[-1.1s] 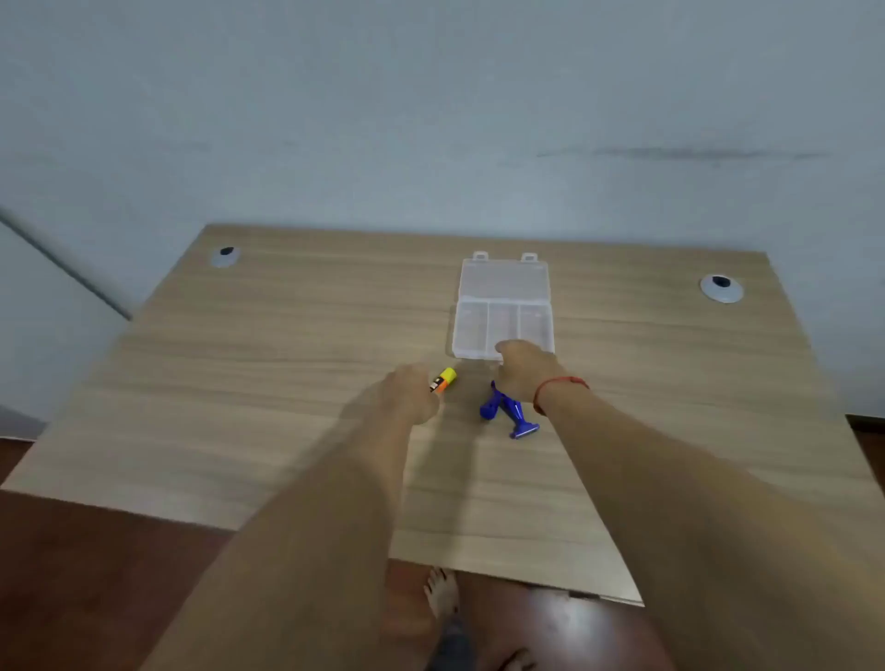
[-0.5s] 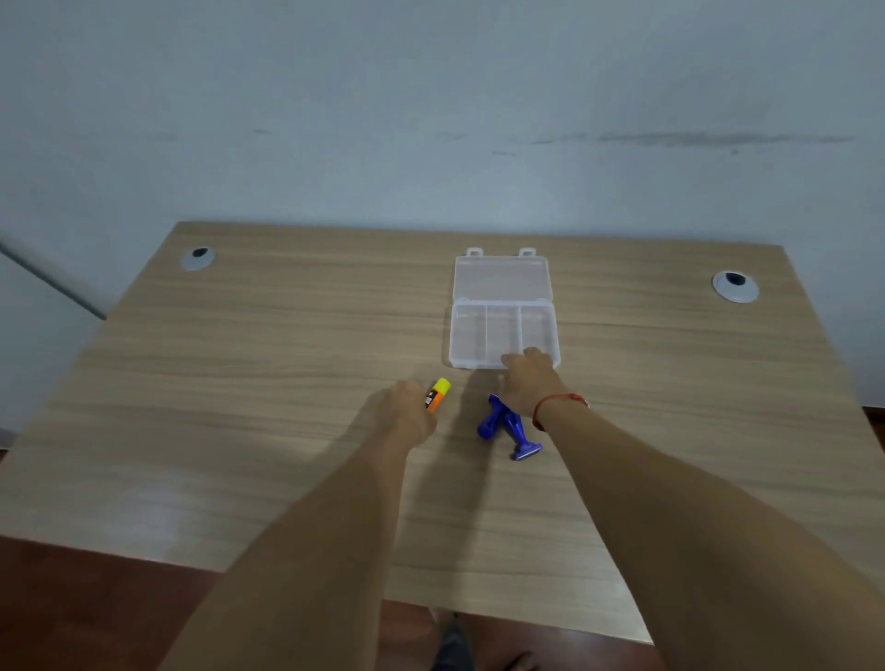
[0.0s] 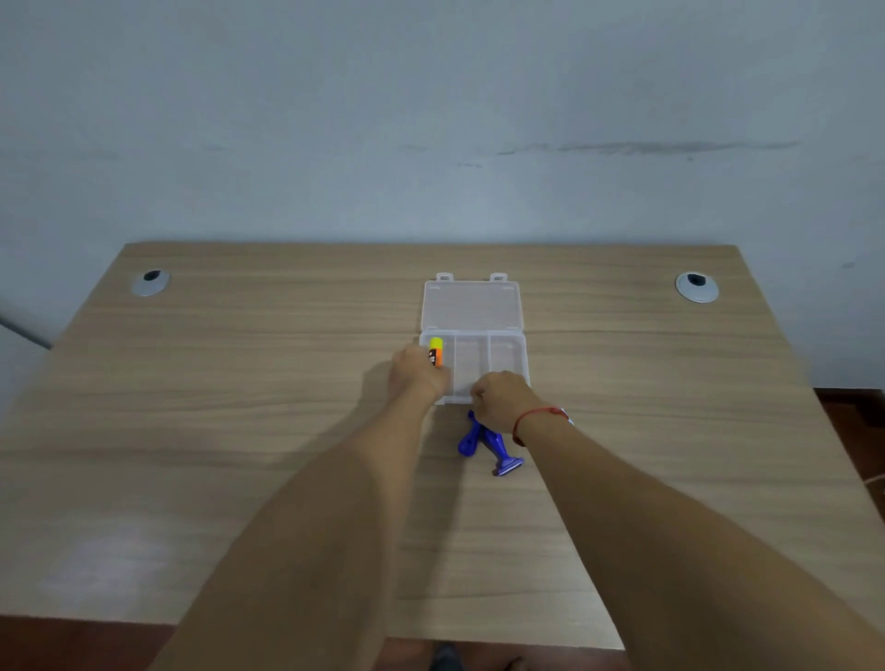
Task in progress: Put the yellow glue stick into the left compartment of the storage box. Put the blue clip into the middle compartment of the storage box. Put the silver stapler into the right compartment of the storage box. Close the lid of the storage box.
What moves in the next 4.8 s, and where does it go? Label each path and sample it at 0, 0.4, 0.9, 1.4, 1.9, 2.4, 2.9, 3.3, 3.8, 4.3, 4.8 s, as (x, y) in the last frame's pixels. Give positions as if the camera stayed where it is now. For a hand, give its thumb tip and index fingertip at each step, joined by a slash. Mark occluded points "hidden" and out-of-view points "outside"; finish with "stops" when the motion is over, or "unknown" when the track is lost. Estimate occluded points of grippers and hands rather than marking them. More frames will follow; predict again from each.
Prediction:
yellow glue stick: (436, 356) (447, 369) stops
blue clip: (472, 437) (472, 437) (474, 430) (458, 345) (469, 353) (468, 364) stops
blue clip: (501, 452) (501, 452) (492, 444) (486, 366) (481, 365) (479, 380) stops
silver stapler: hidden hidden (566, 445) (566, 445) (566, 445) (566, 445) (551, 423) (513, 378) (510, 385) stops
clear plastic storage box with hinged lid: (473, 340) (474, 342) (474, 342) (474, 342) (474, 342) (474, 342) (474, 342) (474, 342) (474, 342) (477, 339) (478, 372)
left hand: (439, 364)/(428, 366) (446, 388)/(439, 389) (475, 450)/(463, 454) (456, 363)/(451, 373) (472, 359)/(466, 369) (466, 373)/(433, 348) (474, 395)/(423, 366) (435, 356)/(421, 364) (433, 327)/(427, 340) (428, 270)/(426, 295) (434, 332)/(426, 358)
right hand: (481, 404)/(479, 409) (499, 397)/(498, 392) (497, 452)/(507, 449) (487, 380)/(500, 375) (473, 368)/(490, 367) (530, 384)/(538, 374) (552, 428)/(567, 416) (502, 365)/(517, 356) (525, 325)/(526, 326) (517, 282)/(524, 301) (508, 353)/(521, 368)

